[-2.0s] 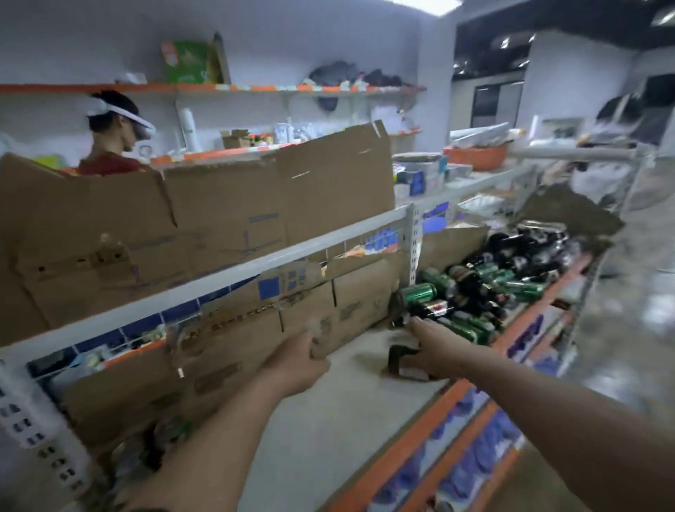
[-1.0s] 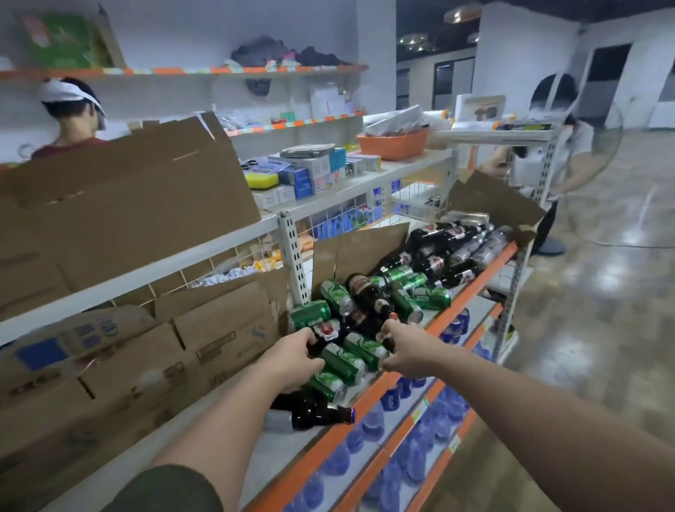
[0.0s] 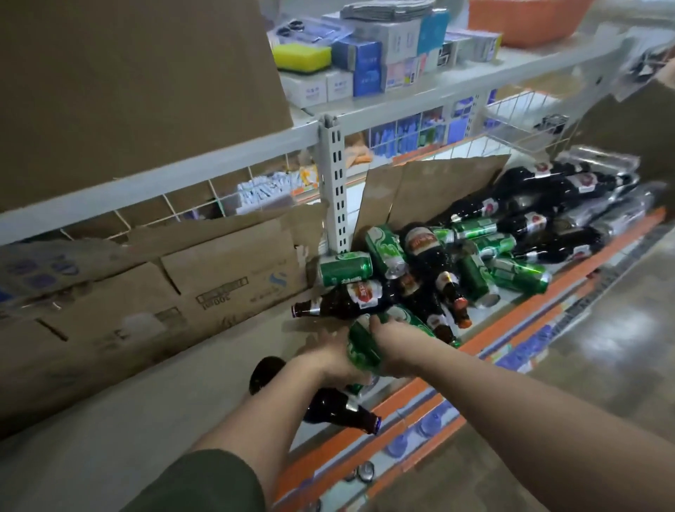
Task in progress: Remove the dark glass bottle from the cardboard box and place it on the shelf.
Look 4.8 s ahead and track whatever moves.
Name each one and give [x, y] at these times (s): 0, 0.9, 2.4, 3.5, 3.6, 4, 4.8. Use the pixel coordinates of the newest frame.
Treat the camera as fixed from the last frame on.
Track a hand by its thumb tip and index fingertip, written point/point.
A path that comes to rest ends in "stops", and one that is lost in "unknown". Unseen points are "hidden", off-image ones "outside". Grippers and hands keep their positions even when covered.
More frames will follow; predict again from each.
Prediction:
green can: [359, 382] [323, 309] outside outside outside outside outside
green can: [364, 346] [354, 316] outside outside outside outside outside
left hand: [372, 385]/[355, 331] [348, 322]/[326, 304] outside outside outside outside outside
right hand: [381, 366]/[373, 313] [353, 338]/[363, 322] outside outside outside outside outside

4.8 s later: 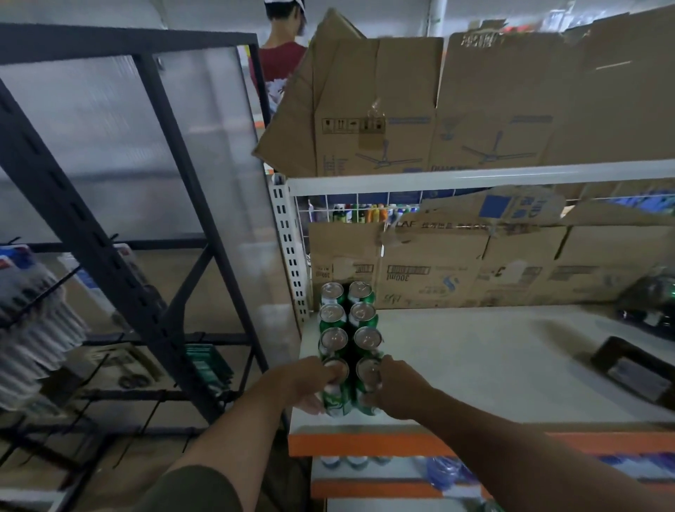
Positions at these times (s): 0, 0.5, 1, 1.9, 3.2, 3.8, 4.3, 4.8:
green can: [368, 384] [369, 385] [387, 382] stops
dark glass bottle: [638, 373] [638, 373] [638, 373] outside [516, 319] [495, 319] [477, 317] [440, 314]
dark glass bottle: outside outside outside outside outside [594, 327] [537, 307] [503, 304]
left hand: [343, 363]/[329, 371] [343, 362]/[339, 368] [374, 305]/[366, 298] outside [565, 304]/[542, 292] [542, 311]/[511, 285] [517, 311]/[491, 287] [469, 309]/[458, 288]
right hand: [364, 391]/[377, 368] [362, 397]/[375, 368] [414, 385]/[449, 332] outside [634, 330]/[625, 319] [562, 294]/[554, 282] [549, 276]/[544, 270] [510, 272]/[507, 265]

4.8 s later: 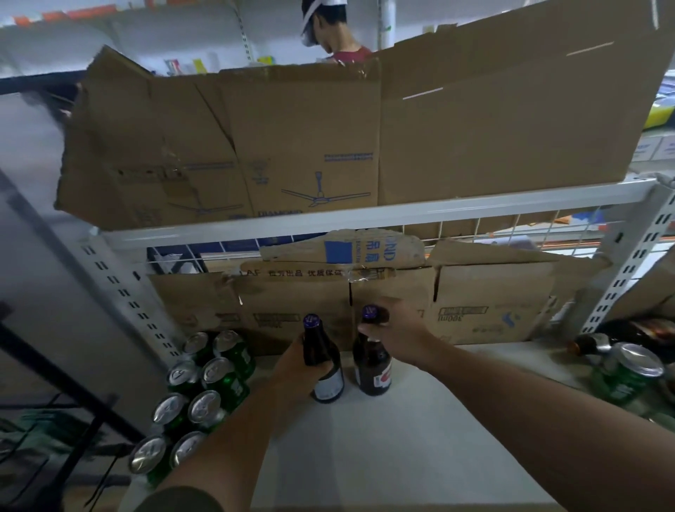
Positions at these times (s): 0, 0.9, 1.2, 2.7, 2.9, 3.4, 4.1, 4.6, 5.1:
dark glass bottle: [322, 362] [283, 362] [276, 362] [271, 364] [269, 366] [267, 365] [289, 389] hidden hidden
dark glass bottle: [371, 357] [324, 357] [323, 357] [314, 360] [312, 361] [306, 361] [322, 371] hidden hidden
left hand: [330, 365]/[321, 339] [299, 338]/[286, 312] [287, 343]/[285, 314] [282, 328]/[294, 324] [281, 326]/[292, 323] [278, 327]/[291, 325] [408, 288]/[416, 278] [672, 353]/[674, 343] outside
right hand: [361, 326]/[362, 317] [310, 327]/[323, 316] [311, 327]/[322, 313] [312, 319]/[322, 316] [310, 319]/[321, 317] [297, 321]/[323, 321] [443, 356]/[466, 317] outside outside

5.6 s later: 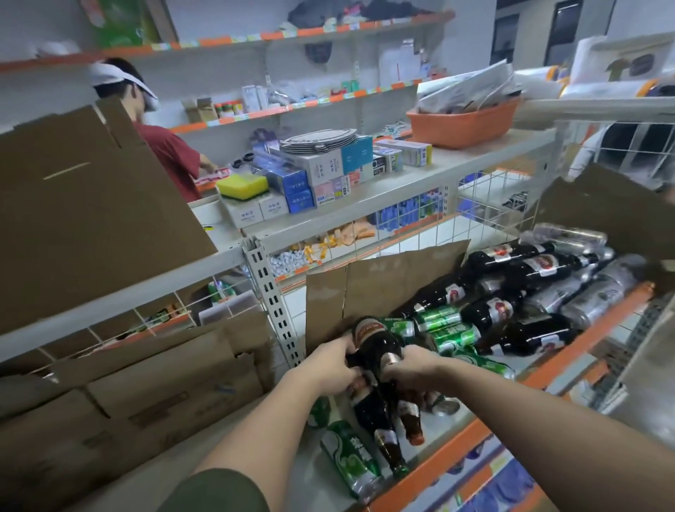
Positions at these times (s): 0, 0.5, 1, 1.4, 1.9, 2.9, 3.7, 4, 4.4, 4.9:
dark glass bottle with green cap: [371, 412] [371, 412] [371, 402] [375, 398] [383, 382] [178, 329] outside outside outside outside
dark glass bottle with red cap: [377, 348] [385, 328] [418, 332] [406, 329] [397, 317] [275, 286] outside outside outside outside
left hand: [363, 366]/[359, 350] [370, 389]/[364, 379] [387, 450]/[404, 441] [396, 427]/[409, 413] [405, 385]/[412, 359] [158, 261]/[149, 275] outside outside outside outside
right hand: [387, 377]/[397, 384] [399, 293]/[399, 309] [425, 289]/[422, 311] [420, 283]/[427, 300] [416, 272]/[421, 289] [262, 205]/[281, 222] outside outside outside outside

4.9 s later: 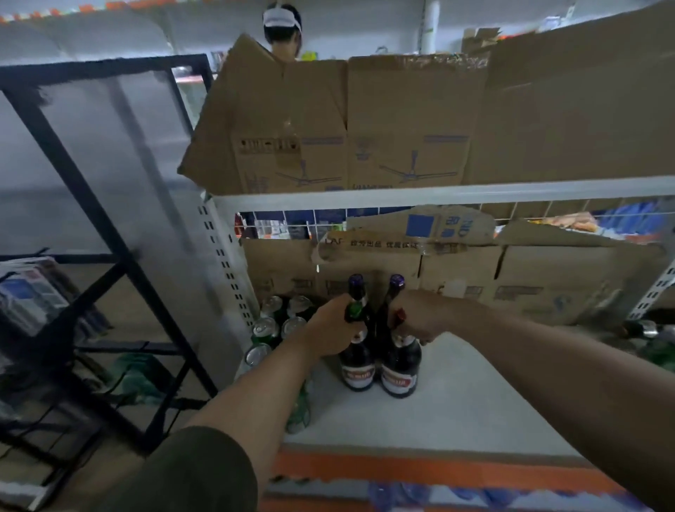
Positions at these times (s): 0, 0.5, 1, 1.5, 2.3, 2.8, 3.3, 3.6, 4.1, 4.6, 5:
dark glass bottle with green cap: [358, 355] [360, 352] [358, 352] [372, 342] stops
dark glass bottle with red cap: [400, 361] [399, 355] [397, 354] [413, 344] stops
dark glass bottle: [652, 328] [652, 328] [652, 328] [652, 328] [652, 328] [652, 328] [672, 328] outside [673, 331] outside outside
left hand: [363, 322]/[358, 315] [367, 321]/[366, 307] [367, 323]/[364, 312] [396, 287]/[383, 263] outside [670, 317]/[658, 317] [666, 323]/[652, 321] outside/[659, 328] outside/[653, 342] outside/[674, 303] outside
right hand: [400, 333]/[408, 338] [409, 318]/[406, 325] [400, 324]/[397, 326] [419, 336]/[409, 293] outside outside outside outside outside outside outside

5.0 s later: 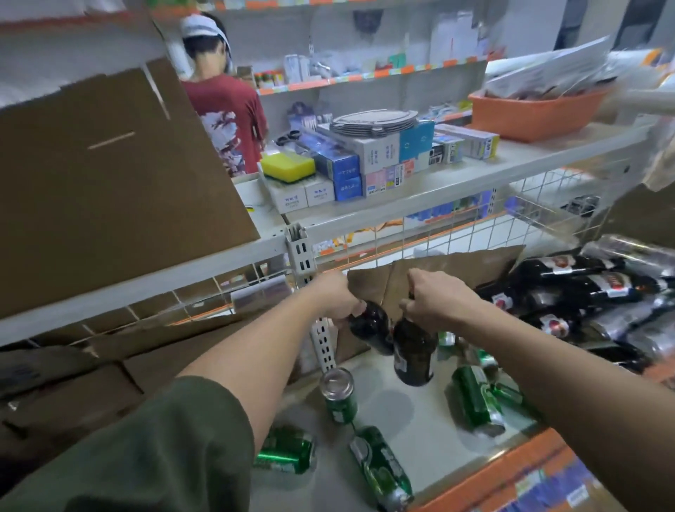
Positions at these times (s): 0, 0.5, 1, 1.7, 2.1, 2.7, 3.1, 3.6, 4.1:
dark glass bottle: [370, 324] [199, 338] outside outside outside outside outside outside outside
dark glass bottle with red cap: [415, 346] [278, 320] outside outside outside outside outside outside outside
left hand: [364, 307]/[345, 306] [193, 286]/[162, 297] outside outside outside outside outside outside outside
right hand: [403, 303]/[413, 295] [231, 266]/[249, 257] outside outside outside outside outside outside outside

